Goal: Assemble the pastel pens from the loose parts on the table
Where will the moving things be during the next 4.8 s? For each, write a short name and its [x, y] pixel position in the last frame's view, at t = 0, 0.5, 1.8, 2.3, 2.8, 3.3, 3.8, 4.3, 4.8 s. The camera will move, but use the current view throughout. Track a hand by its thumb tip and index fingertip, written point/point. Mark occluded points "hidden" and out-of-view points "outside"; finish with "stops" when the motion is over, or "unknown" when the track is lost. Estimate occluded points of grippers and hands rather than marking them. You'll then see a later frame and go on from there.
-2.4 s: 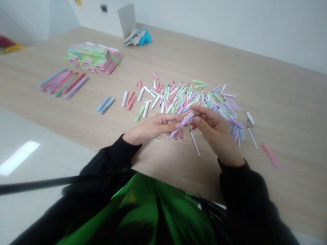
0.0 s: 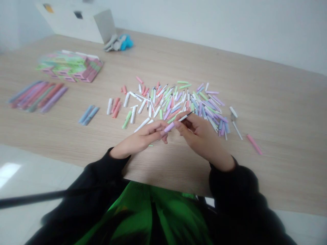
purple pen top half with clip: [168, 129] [169, 127] [164, 133] [165, 135] hidden hidden hidden [165, 140] hidden
white ink refill: [179, 120] [180, 122] [175, 128] [175, 130] [178, 133] [178, 134] [178, 135] [178, 137] [176, 135]
small metal spring: hidden hidden hidden hidden [189, 128] [188, 131] [187, 133] [183, 136] [178, 133]
left hand: [167, 133]/[171, 134] [174, 129]/[170, 139] [171, 132]/[165, 144] [171, 133]/[164, 145] [174, 137]/[166, 146] [175, 138]/[168, 147] [176, 139]/[169, 148] [176, 140]/[169, 148] [171, 139]/[164, 148]
right hand: [173, 123]/[174, 125] [170, 123]/[173, 128] [208, 125]/[206, 123] [210, 125]/[208, 127] [194, 129]/[191, 129] [192, 130]/[191, 131] [190, 133]/[189, 136] [186, 135]/[185, 138] [217, 122]/[216, 118]

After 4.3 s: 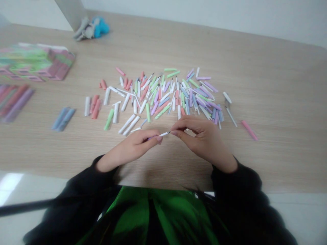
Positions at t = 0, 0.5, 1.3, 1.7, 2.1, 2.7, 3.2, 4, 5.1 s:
purple tapered pen barrel: hidden hidden [228, 107] [190, 117] [191, 120] [170, 128] stops
left hand: [163, 137]/[158, 146] [159, 136]/[152, 147] [159, 136]/[151, 147] [161, 137]/[158, 148] [161, 137]/[158, 146] [160, 142]/[166, 146] [158, 139]/[167, 141] [158, 137]/[158, 145] [157, 128]/[155, 137]
right hand: [174, 131]/[173, 134] [209, 111]/[208, 106] [225, 109]/[225, 115] [184, 117]/[188, 121] [184, 119]/[186, 123] [164, 133]/[169, 131] [163, 134]/[168, 131] [161, 134]/[164, 132] [162, 131]/[166, 131]

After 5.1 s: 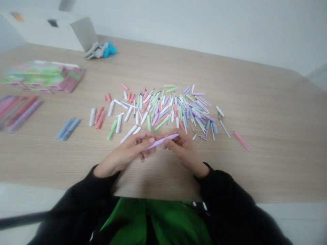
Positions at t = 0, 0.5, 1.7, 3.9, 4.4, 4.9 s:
purple pen top half with clip: [150, 146] [143, 155] [158, 147] hidden [19, 114] [19, 114]
blue pen top half with clip: [65, 128] [65, 128] [65, 128] [65, 128] [65, 128] [56, 115]
left hand: [158, 138]/[155, 146] [156, 142]/[159, 155] [162, 146]/[163, 157] unknown
right hand: [163, 140]/[166, 141] [164, 142]/[164, 143] [166, 139]/[166, 140] [164, 148]/[163, 152] [166, 148]/[162, 152] [167, 147]/[163, 151]

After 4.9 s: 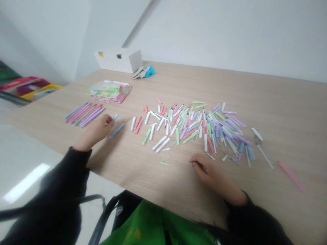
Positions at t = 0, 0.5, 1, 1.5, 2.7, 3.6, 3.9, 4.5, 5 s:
blue pen top half with clip: [112, 120] [131, 144] [132, 144] [127, 138] [167, 144] [169, 153] [166, 144] [173, 148] [179, 153]
small blue pen plunger: [173, 144] [173, 144] [173, 144] [173, 143] [189, 148] [183, 154] [187, 150] [187, 152] hidden
left hand: [116, 123]/[113, 124] [132, 145]/[132, 142] [135, 146]/[134, 143] [129, 141]/[130, 140] [171, 133]/[171, 143] [177, 150]/[174, 156] [170, 138]/[168, 142] [176, 143]/[177, 146] [176, 150]/[185, 149]
right hand: [194, 163]/[190, 166] [197, 163]/[191, 164] [179, 145]/[173, 145] [175, 141]/[173, 145] [195, 148]/[191, 151] [186, 154]/[185, 156] [191, 151]/[189, 151] [186, 152]/[190, 153] [191, 147]/[192, 149]

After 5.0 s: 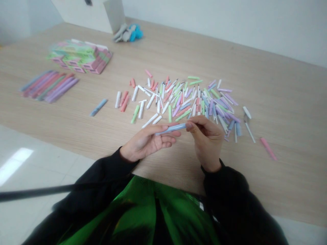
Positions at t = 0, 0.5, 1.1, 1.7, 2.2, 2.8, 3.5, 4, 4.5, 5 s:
blue pen top half with clip: [171, 129] [173, 128] [151, 119] [158, 120] [159, 121] [161, 123] [165, 125] [149, 123] [149, 122] hidden
white ink refill: hidden hidden hidden hidden hidden hidden [183, 109] [154, 114] [153, 116] [161, 123]
left hand: [169, 127]/[178, 125] [173, 127]/[179, 129] [153, 120]/[160, 120] [158, 123]/[165, 126] [159, 125]/[163, 126] [161, 126]/[166, 127] [163, 129]/[169, 129] [154, 123]/[158, 122] [152, 120]/[155, 126] [161, 126]/[156, 138]
right hand: [186, 122]/[186, 125] [179, 128]/[178, 114] [209, 123]/[206, 122] [204, 117]/[204, 122] [195, 103]/[197, 101] unknown

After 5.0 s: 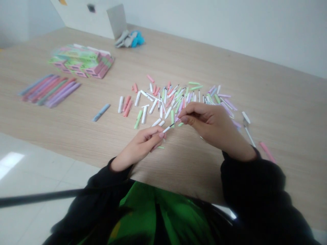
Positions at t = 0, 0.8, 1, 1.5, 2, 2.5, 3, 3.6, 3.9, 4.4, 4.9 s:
blue pen top half with clip: hidden hidden hidden hidden hidden [161, 135] [165, 139] [172, 142] [172, 144] [164, 145] [165, 144]
small metal spring: [177, 121] [168, 120] [168, 121] [169, 121] [171, 123] hidden hidden hidden hidden hidden hidden
blue tapered pen barrel: hidden [186, 112] [186, 112] [187, 111] [190, 109] [178, 127] [183, 131] [199, 132] [197, 134] [191, 134] [191, 134]
left hand: [167, 133]/[161, 144] [162, 130]/[162, 138] [162, 130]/[162, 138] [162, 130]/[162, 138] [164, 132]/[160, 141] [167, 137]/[170, 138] [171, 142]/[174, 145] [181, 138]/[184, 146] [182, 133]/[182, 145] [178, 133]/[177, 149] [177, 135]/[175, 148]
right hand: [182, 117]/[179, 122] [199, 116]/[196, 115] [195, 119]/[191, 119] [188, 111]/[183, 111] [189, 112]/[183, 113] [178, 128]/[174, 130] [176, 137]/[180, 134] [189, 135]/[191, 134] [188, 136]/[191, 135] [182, 137]/[185, 137] [182, 136]/[184, 136]

